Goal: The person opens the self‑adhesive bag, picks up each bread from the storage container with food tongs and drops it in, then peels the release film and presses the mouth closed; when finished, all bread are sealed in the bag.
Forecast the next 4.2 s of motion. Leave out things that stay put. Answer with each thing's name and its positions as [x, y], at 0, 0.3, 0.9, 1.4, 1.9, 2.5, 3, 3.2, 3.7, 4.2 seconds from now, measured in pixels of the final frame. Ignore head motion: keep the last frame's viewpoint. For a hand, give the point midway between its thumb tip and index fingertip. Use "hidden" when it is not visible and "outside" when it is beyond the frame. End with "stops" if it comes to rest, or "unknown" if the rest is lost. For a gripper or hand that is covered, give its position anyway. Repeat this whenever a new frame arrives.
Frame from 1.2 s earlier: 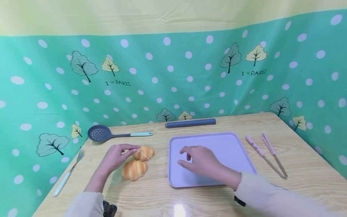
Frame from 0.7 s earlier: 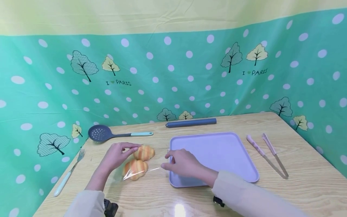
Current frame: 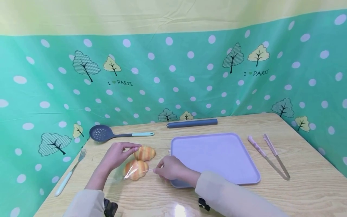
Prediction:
clear plastic bag with two bread rolls: [140, 163] [140, 164] [139, 164] [142, 163] [143, 164] [142, 163] [140, 163] [141, 162] [143, 157] [143, 150]
left hand: [136, 149] [137, 150] [148, 139] [155, 139] [158, 145] [155, 144] [149, 138] [146, 134] [132, 127] [121, 125]
right hand: [153, 175] [152, 175] [152, 183] [152, 184] [152, 185] [151, 183] [150, 177] [152, 171] [159, 154] [160, 140]

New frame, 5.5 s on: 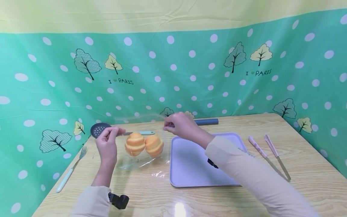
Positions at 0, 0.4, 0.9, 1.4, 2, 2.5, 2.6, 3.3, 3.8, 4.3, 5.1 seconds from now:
left hand: [115, 129] [116, 133] [115, 131] [114, 130] [114, 128] [114, 128] [115, 128] [117, 128] [121, 127] [123, 128] [125, 127]
right hand: [162, 130] [163, 133] [162, 126] [166, 122] [162, 116] [131, 125] [125, 126] [118, 128] [123, 128] [124, 125] [126, 124]

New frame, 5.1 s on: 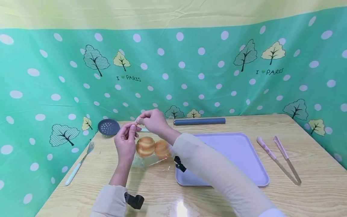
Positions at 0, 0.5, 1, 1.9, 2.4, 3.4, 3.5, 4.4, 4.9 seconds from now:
thin translucent release film strip: hidden hidden [151, 117] [157, 116] [163, 116] [176, 115] [177, 115] [202, 116] [204, 115]
left hand: [132, 125] [133, 125] [129, 125] [123, 126] stops
right hand: [134, 121] [136, 118] [139, 117] [163, 111] [174, 111] [196, 110] [198, 109] [229, 108] [231, 101]

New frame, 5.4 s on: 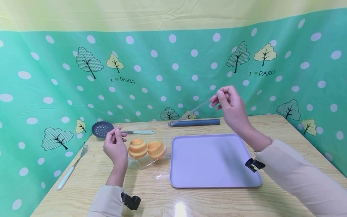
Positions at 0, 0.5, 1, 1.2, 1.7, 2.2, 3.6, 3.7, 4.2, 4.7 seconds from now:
thin translucent release film strip: [192, 112] [201, 111] [215, 143] [217, 159] [218, 182] [182, 192] [188, 205] stops
right hand: [216, 92] [216, 88] [211, 124] [213, 141] [208, 168] [174, 185] [160, 147] [163, 137] [160, 133] [162, 131]

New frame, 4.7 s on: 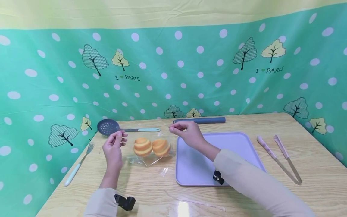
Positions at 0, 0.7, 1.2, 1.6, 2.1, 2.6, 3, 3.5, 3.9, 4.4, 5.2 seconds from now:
right hand: [167, 129] [168, 127] [170, 130] [170, 130] [169, 131] [171, 128] [169, 130] [171, 129] [170, 127] [172, 129] [175, 130]

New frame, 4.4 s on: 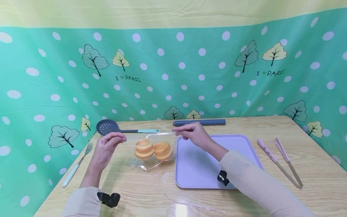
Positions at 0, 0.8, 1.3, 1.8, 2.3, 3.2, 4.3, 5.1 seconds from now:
left hand: [119, 136] [120, 137] [122, 134] [122, 134] [122, 133] [122, 134] [121, 134] [123, 131]

